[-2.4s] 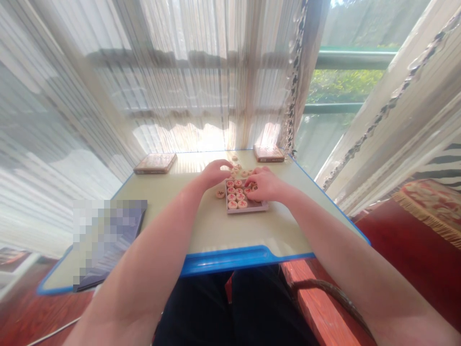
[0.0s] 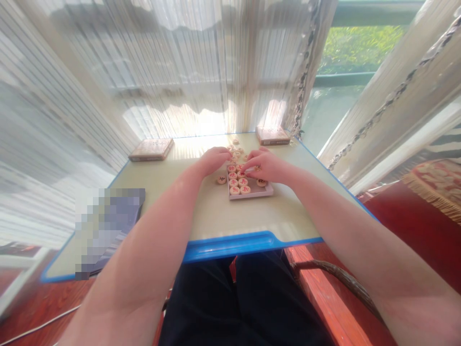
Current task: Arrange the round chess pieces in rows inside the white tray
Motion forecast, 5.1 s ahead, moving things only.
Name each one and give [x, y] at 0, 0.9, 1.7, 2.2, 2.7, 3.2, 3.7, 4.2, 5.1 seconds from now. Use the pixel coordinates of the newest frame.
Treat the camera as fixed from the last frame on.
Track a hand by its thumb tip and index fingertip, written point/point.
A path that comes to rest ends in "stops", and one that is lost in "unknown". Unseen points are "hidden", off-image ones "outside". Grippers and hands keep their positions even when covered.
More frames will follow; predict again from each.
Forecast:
left hand: [230, 158]/[233, 159] [231, 170]/[237, 157] [230, 168]/[237, 158] [233, 162]/[238, 157] [233, 163]/[238, 159] stops
right hand: [246, 175]/[242, 174] [248, 172]/[241, 173] [255, 163]/[249, 166] [254, 167]/[250, 168] [256, 165]/[253, 166] [259, 163]/[256, 163] [259, 164]/[255, 164] [257, 167]/[255, 168] [257, 177]/[254, 181]

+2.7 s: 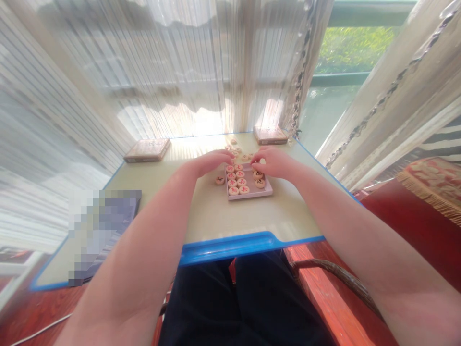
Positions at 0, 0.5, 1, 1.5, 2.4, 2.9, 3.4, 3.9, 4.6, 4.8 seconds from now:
left hand: [232, 163]/[236, 159] [232, 163]/[236, 159] [233, 164]/[237, 160] [232, 165]/[236, 161] [232, 166]/[236, 161] [231, 168]/[236, 161] [231, 163]/[234, 159] [225, 164]/[232, 161] [217, 161]/[230, 152] [217, 162]/[231, 155]
right hand: [255, 165]/[252, 166] [257, 163]/[254, 163] [257, 163]/[254, 164] [255, 167]/[253, 167] [255, 177]/[252, 181] [257, 184]/[252, 183] [257, 181]/[255, 183] [259, 155]/[257, 156] [270, 160]/[262, 149] [269, 157]/[261, 153]

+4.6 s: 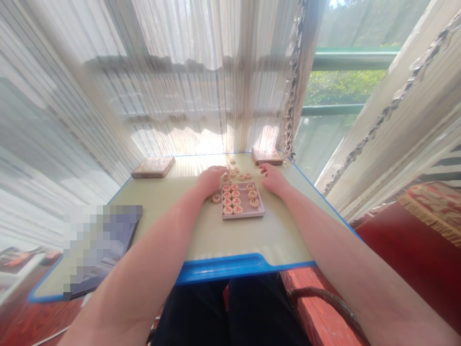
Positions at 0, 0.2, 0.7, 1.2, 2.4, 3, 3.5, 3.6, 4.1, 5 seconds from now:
round wooden chess piece: [216, 198] [216, 198] [216, 198] [216, 198] [216, 198] [215, 194] hidden hidden hidden [196, 203]
left hand: [215, 179]/[229, 171] [216, 180]/[229, 173] [207, 175]/[214, 165] [213, 175]/[228, 164] [211, 178]/[223, 172] [216, 196]/[221, 178] [214, 191]/[214, 184] [214, 191]/[213, 183] [211, 190]/[211, 184] [244, 199]/[240, 187]
right hand: [265, 180]/[259, 169] [264, 177]/[258, 173] [257, 177]/[253, 171] [264, 179]/[253, 169] [257, 174]/[250, 174] [260, 176]/[253, 176] [263, 176]/[255, 170] [264, 173]/[256, 167] [267, 181]/[261, 176] [248, 199]/[245, 193]

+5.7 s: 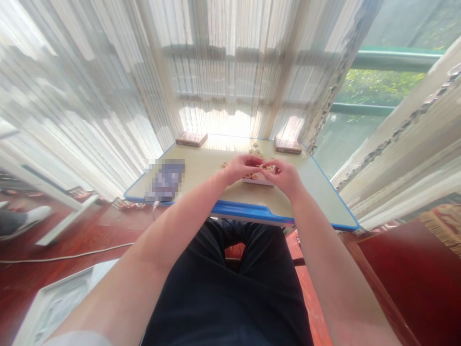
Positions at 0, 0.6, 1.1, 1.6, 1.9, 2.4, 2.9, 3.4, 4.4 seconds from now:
left hand: [264, 171]/[265, 161] [259, 182]/[251, 149] [258, 181]/[250, 154] [244, 159]/[241, 150] [232, 167]/[230, 162] [257, 165]/[256, 158] [266, 172]/[268, 165] [246, 159]/[250, 157] [247, 163]/[251, 164]
right hand: [262, 171]/[263, 166] [270, 177]/[271, 174] [269, 176]/[270, 176] [270, 175]/[270, 173] [274, 172]/[272, 170] [268, 169]/[266, 168] [267, 166]/[266, 165] [266, 176]/[263, 175] [271, 176]/[264, 178]

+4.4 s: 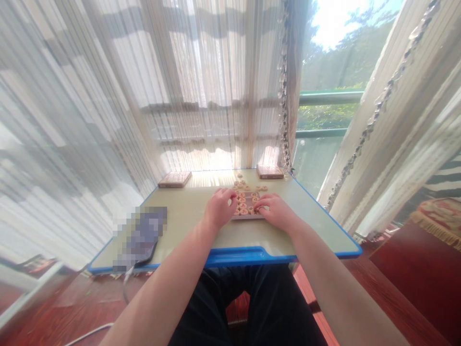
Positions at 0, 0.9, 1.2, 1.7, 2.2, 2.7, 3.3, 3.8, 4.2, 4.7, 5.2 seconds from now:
right hand: [260, 208]/[253, 210] [251, 209]/[249, 210] [251, 210]/[251, 209] [263, 203]/[261, 203] [272, 203]/[269, 202] [259, 211]/[257, 214] [261, 212]/[255, 216] [262, 206]/[255, 208] [259, 208]/[254, 209] [256, 201]/[255, 201] [262, 196]/[260, 196]

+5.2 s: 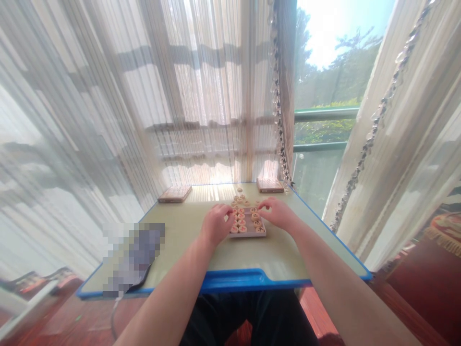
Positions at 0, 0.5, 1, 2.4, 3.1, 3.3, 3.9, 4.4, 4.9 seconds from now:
left hand: [230, 214]/[232, 216] [229, 215]/[232, 215] [229, 214]/[232, 216] [226, 197]/[231, 195] [232, 197]/[237, 195] [234, 197]/[238, 195] [237, 196]/[242, 195] [235, 195]/[239, 195] [237, 197]/[238, 195]
right hand: [261, 212]/[260, 211] [274, 221]/[270, 218] [258, 227]/[256, 225] [265, 210]/[257, 203] [265, 208]/[261, 202] [263, 203]/[259, 201] [266, 202]/[262, 199] [261, 203]/[255, 202] [264, 202]/[260, 198]

